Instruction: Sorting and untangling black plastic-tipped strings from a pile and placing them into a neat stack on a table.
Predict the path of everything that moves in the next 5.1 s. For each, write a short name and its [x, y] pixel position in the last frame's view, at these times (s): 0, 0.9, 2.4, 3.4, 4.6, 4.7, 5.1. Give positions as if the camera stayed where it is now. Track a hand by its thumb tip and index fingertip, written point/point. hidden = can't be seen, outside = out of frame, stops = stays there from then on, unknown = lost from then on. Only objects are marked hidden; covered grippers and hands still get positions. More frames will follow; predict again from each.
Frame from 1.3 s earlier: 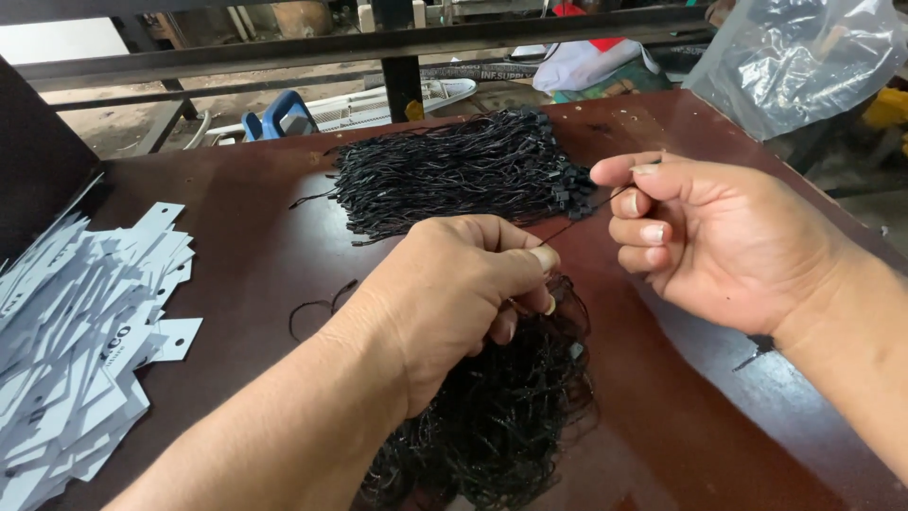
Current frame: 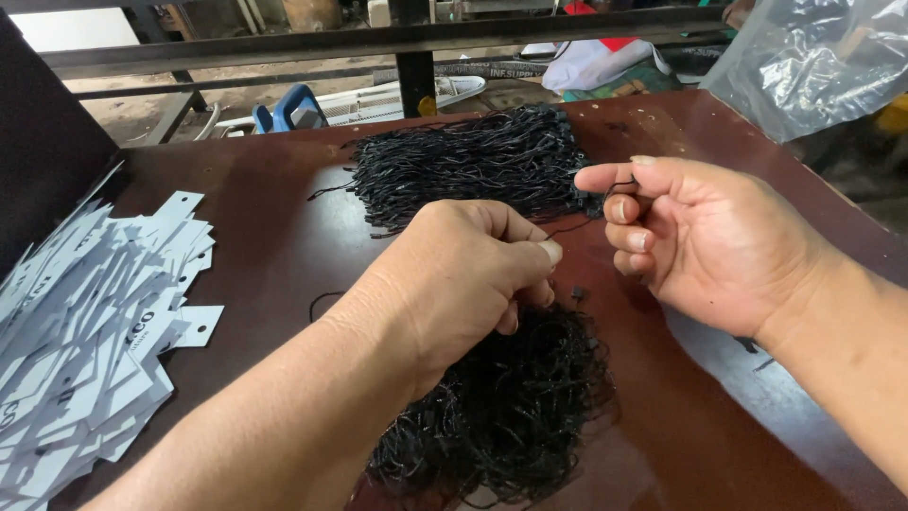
black plastic-tipped string: [590, 219] [592, 221] [515, 198] hidden [491, 162] hidden hidden
left hand: [549, 256]/[551, 274] [554, 266]/[561, 283] [377, 206]/[396, 219] [359, 62]/[349, 56] [383, 176]/[388, 189] [375, 176]/[385, 182] [368, 185]/[377, 181]
right hand: [632, 170]/[585, 182] [631, 156]/[581, 166] [641, 181]/[644, 171] [551, 64]/[552, 118] [597, 144]/[588, 135] [613, 137]/[601, 131] [633, 207]/[618, 190]

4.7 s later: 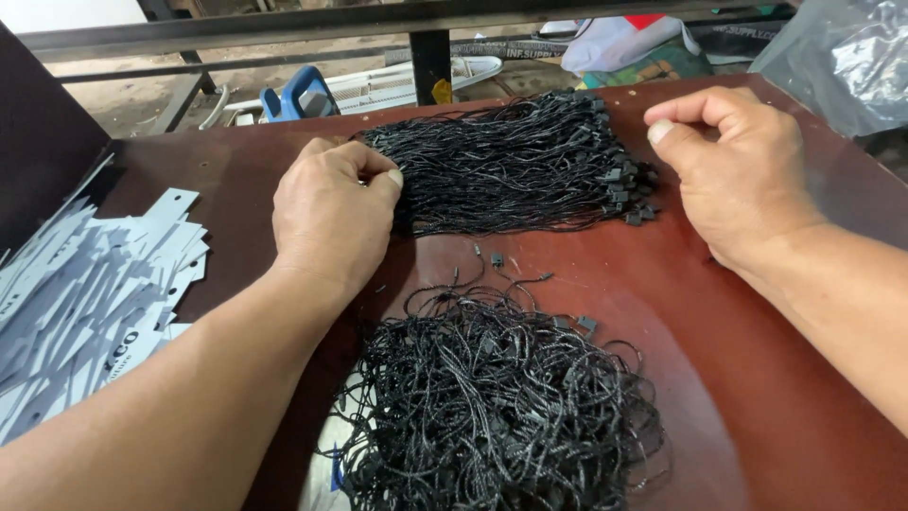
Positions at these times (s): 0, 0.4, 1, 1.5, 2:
left hand: [388, 174]/[399, 180] [381, 185]/[390, 179] [352, 163]/[348, 148] [346, 166]/[357, 156] [342, 166]/[356, 157]
right hand: [665, 130]/[650, 123] [690, 216]/[671, 195] [528, 263]/[503, 250] [558, 261]/[539, 257] [555, 261]/[563, 278]

